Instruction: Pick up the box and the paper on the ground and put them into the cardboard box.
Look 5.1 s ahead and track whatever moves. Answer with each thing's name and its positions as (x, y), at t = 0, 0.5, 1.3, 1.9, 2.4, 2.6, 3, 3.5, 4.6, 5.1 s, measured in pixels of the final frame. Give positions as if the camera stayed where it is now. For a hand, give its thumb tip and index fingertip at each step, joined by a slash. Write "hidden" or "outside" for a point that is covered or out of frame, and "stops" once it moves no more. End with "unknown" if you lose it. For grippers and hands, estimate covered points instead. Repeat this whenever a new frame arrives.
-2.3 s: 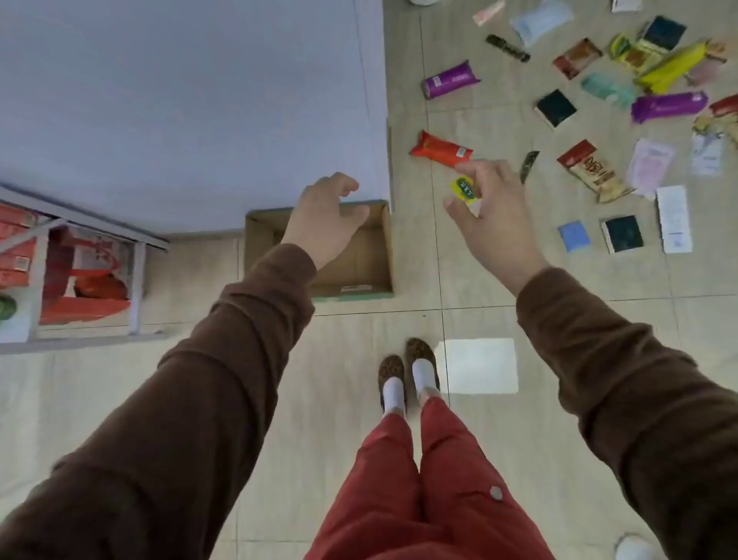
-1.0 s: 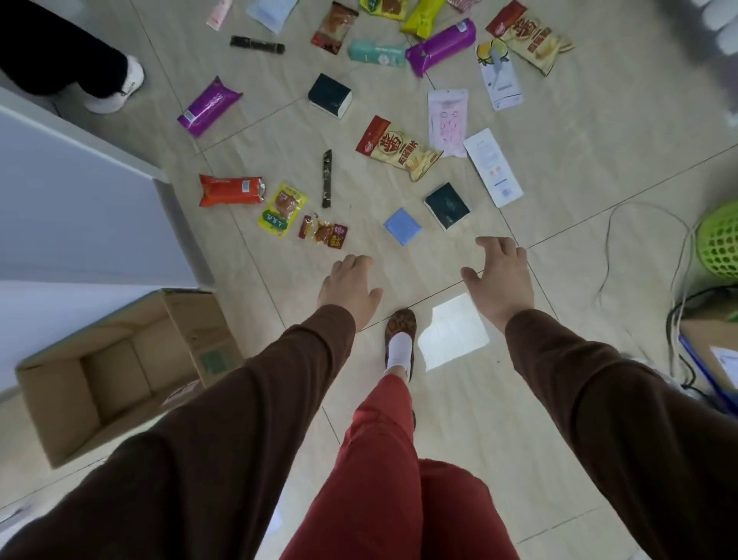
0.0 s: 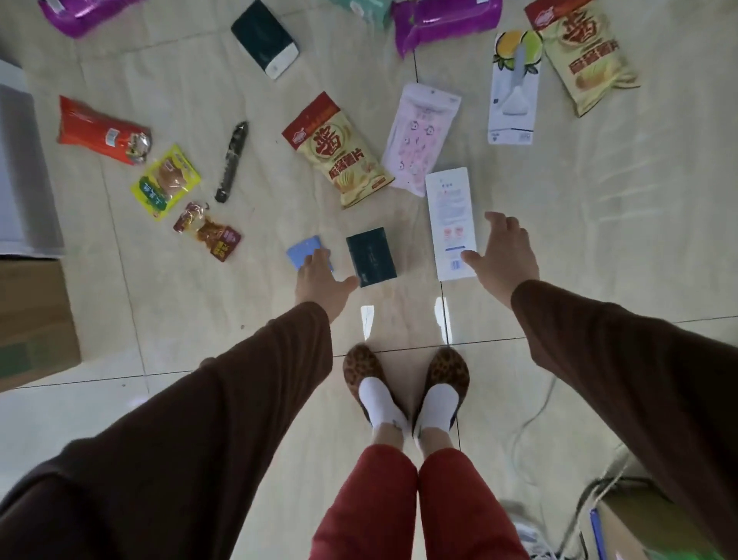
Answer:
dark green tissue pack: (371, 256) (372, 256) (302, 303) (17, 448) outside outside outside outside outside outside
long white printed card package: (451, 224) (451, 224) (387, 249) (91, 355) outside outside outside outside (0, 313) (0, 313)
left hand: (356, 277)/(327, 254) (380, 259)/(349, 258) (305, 308)/(282, 307) outside outside outside outside outside outside outside
right hand: (466, 255)/(488, 222) (439, 246)/(471, 218) (381, 268)/(378, 266) (6, 422)/(21, 422) outside outside outside outside outside outside

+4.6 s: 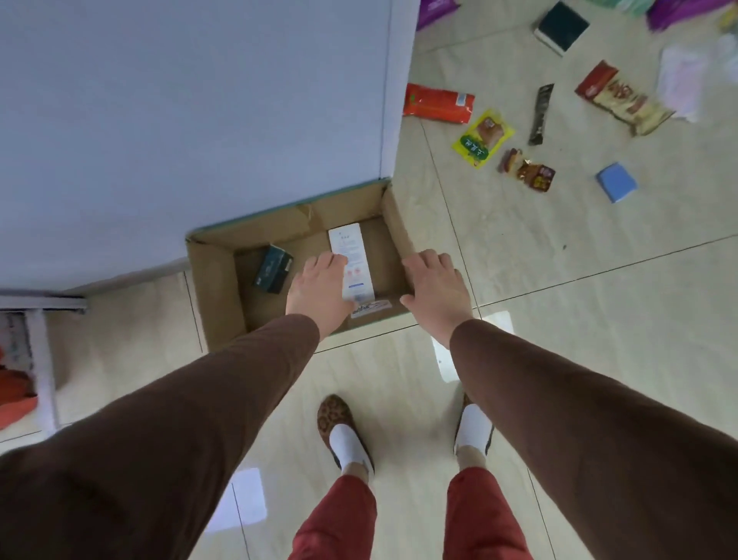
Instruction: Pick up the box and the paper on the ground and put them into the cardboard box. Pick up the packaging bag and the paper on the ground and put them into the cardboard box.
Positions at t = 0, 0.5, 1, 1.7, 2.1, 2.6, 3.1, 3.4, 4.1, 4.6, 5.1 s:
peeler on fruit-print card: (731, 50) (731, 50) (731, 50) (731, 50) (731, 50) (731, 50) (731, 50) (727, 50) (730, 53) outside outside
left hand: (356, 297)/(345, 259) (553, 290)/(543, 254) (706, 208)/(693, 183) outside outside outside outside/(736, 33) outside/(717, 38) outside/(734, 32) outside outside
right hand: (405, 295)/(406, 262) (624, 300)/(622, 267) outside outside outside outside outside outside outside outside outside

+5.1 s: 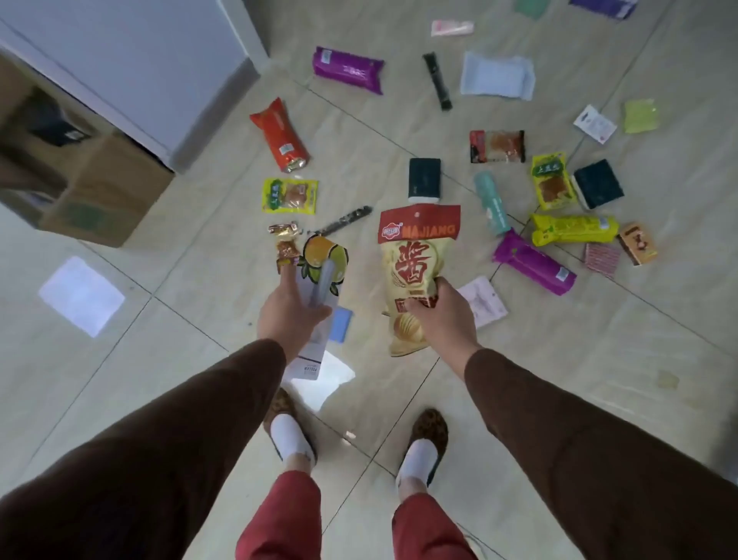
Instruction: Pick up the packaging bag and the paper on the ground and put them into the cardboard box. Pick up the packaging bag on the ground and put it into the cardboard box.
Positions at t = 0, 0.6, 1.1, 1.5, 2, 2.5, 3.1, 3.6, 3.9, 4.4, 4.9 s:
peeler on fruit-print card: (316, 303) (81, 287) outside outside outside (36, 137) (79, 152) stops
red and cream chip bag: (415, 277) (178, 254) (74, 201) (28, 176) (50, 156) (83, 163) (99, 162) stops
left hand: (328, 305)/(300, 276) (43, 283)/outside outside outside outside outside outside outside (18, 296)/(51, 278) (167, 319)/(192, 298) (316, 351)/(335, 328)
right hand: (406, 299)/(416, 292) (116, 275)/(139, 266) outside/(2, 197) outside outside outside outside outside/(6, 256) (38, 353)/(73, 338) (194, 379)/(227, 366) (367, 416)/(399, 399)

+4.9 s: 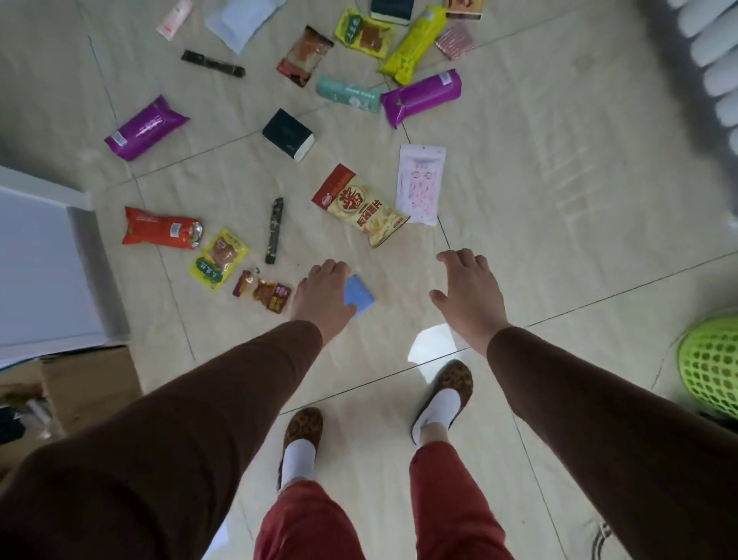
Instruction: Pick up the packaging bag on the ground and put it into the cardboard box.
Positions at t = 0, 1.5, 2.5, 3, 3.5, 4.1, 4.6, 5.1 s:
red and cream chip bag: (360, 204) (356, 212) (204, 353) (81, 498) outside outside outside outside
pale pink pouch: (420, 184) (420, 187) (259, 263) (143, 382) (62, 440) (26, 456) (16, 437) (30, 418)
left hand: (355, 303)/(347, 274) (374, 210)/(352, 215) (196, 365)/(177, 375) (35, 549)/outside outside outside outside outside
right hand: (437, 293)/(442, 258) (408, 191)/(426, 186) (232, 277)/(246, 268) (72, 437)/(91, 420) outside outside outside outside

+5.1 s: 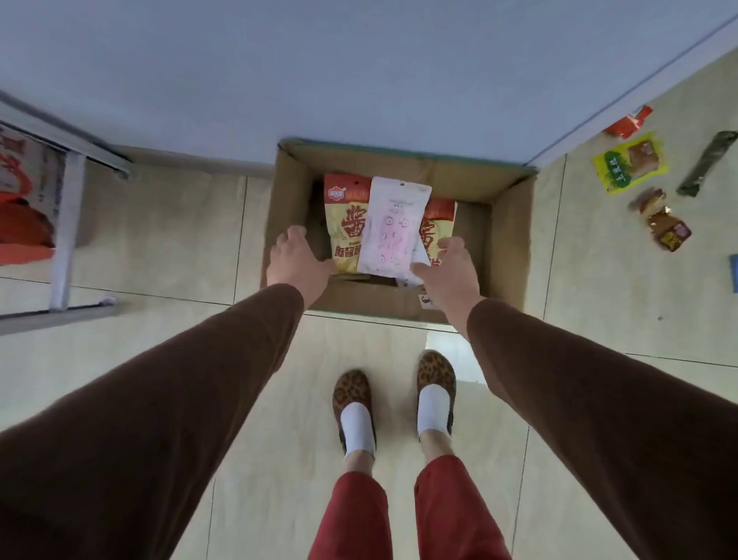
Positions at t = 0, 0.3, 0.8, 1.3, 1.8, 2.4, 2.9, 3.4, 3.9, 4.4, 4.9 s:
left hand: (333, 261)/(302, 231) (355, 266)/(343, 236) (538, 312)/(535, 272) outside outside outside outside outside outside outside outside
right hand: (412, 265)/(437, 243) (456, 287)/(470, 259) (653, 361)/(672, 330) outside outside outside outside outside outside outside outside

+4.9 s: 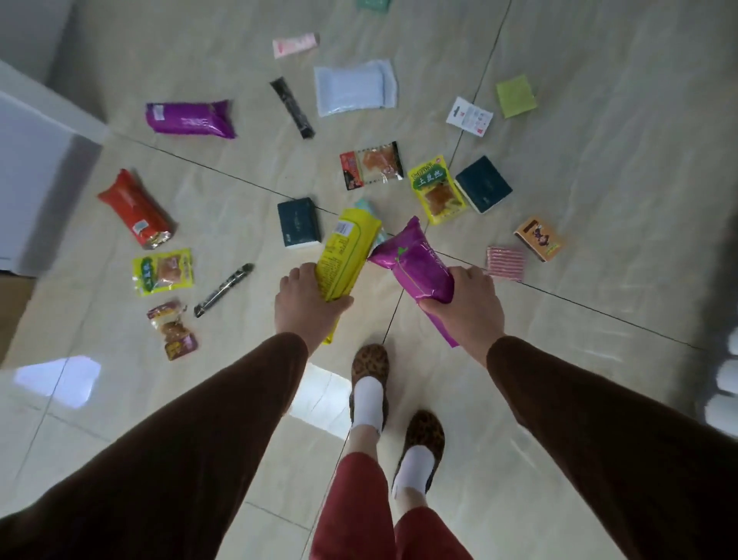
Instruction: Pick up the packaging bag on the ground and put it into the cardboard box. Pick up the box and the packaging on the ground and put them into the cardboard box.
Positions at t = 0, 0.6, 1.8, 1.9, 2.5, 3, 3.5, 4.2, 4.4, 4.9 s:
long yellow snack pack: (344, 263) (118, 417) outside outside outside outside outside stops
long purple snack pack: (421, 275) (194, 390) outside outside outside outside outside outside hidden hidden
left hand: (350, 296)/(317, 275) (70, 492)/(32, 482) outside outside outside outside outside outside outside (99, 469)/(121, 432)
right hand: (419, 299)/(445, 282) (150, 449)/(189, 409) outside outside outside outside outside outside outside (155, 538)/(195, 514)

